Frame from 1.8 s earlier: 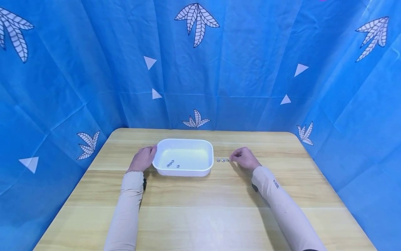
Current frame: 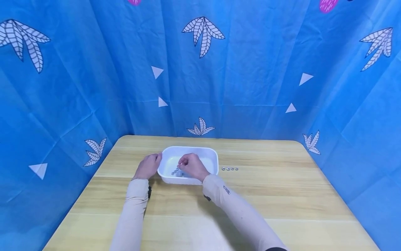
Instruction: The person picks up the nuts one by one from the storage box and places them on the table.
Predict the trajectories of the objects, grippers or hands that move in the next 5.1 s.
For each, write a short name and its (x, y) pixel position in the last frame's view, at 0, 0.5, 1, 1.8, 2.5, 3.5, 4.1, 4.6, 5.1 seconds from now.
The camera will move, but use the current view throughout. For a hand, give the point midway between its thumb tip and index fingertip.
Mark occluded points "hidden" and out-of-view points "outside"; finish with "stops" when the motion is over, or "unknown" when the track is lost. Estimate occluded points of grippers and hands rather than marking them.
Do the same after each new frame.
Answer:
small silver hex nut: (175, 172) (175, 172) (175, 172) (177, 172) hidden (179, 168) (178, 166) (181, 165) (189, 161)
right hand: (175, 167) (173, 168) (171, 171) (173, 176) (177, 175) (175, 171) (174, 169) (177, 166) (185, 162)

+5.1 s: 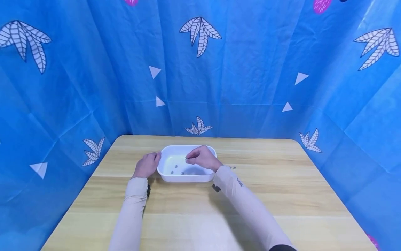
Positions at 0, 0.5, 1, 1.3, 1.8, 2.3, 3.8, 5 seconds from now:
small silver hex nut: (187, 160) (197, 157) (208, 156) (215, 158) (222, 164) (221, 169) stops
right hand: (183, 161) (194, 158) (206, 157) (212, 158) (219, 163) (219, 169) (219, 167) (186, 165)

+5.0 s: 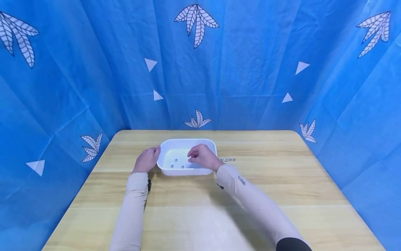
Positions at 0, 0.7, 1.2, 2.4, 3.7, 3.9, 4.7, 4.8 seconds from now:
right hand: (185, 159) (180, 166) (180, 167) (178, 169) (179, 165) stops

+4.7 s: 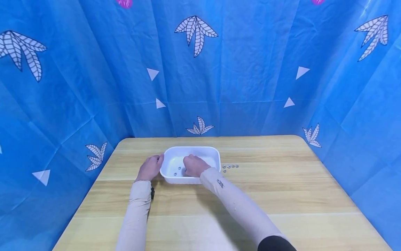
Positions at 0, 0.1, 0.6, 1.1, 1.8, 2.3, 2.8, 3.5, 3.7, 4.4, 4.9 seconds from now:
small silver hex nut: hidden hidden hidden (184, 169) (183, 169) (185, 165) (192, 160) (208, 157) (213, 158) (225, 165) (228, 169)
right hand: (182, 172) (182, 172) (183, 173) (180, 170) (178, 172) (182, 167) (189, 163) (205, 159) (210, 159) (223, 166) (225, 171)

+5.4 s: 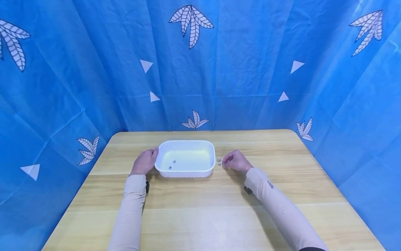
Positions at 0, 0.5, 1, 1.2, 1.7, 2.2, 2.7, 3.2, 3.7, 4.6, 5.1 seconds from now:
right hand: (221, 166) (221, 166) (222, 161) (221, 152) (205, 146) (183, 159) (173, 166) (172, 168) (170, 170) stops

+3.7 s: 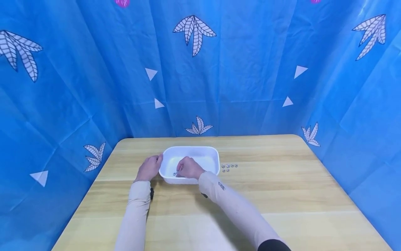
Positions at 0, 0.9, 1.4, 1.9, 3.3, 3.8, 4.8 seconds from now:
small silver hex nut: (174, 174) (175, 175) (176, 176) hidden (173, 171) (173, 169) (179, 166)

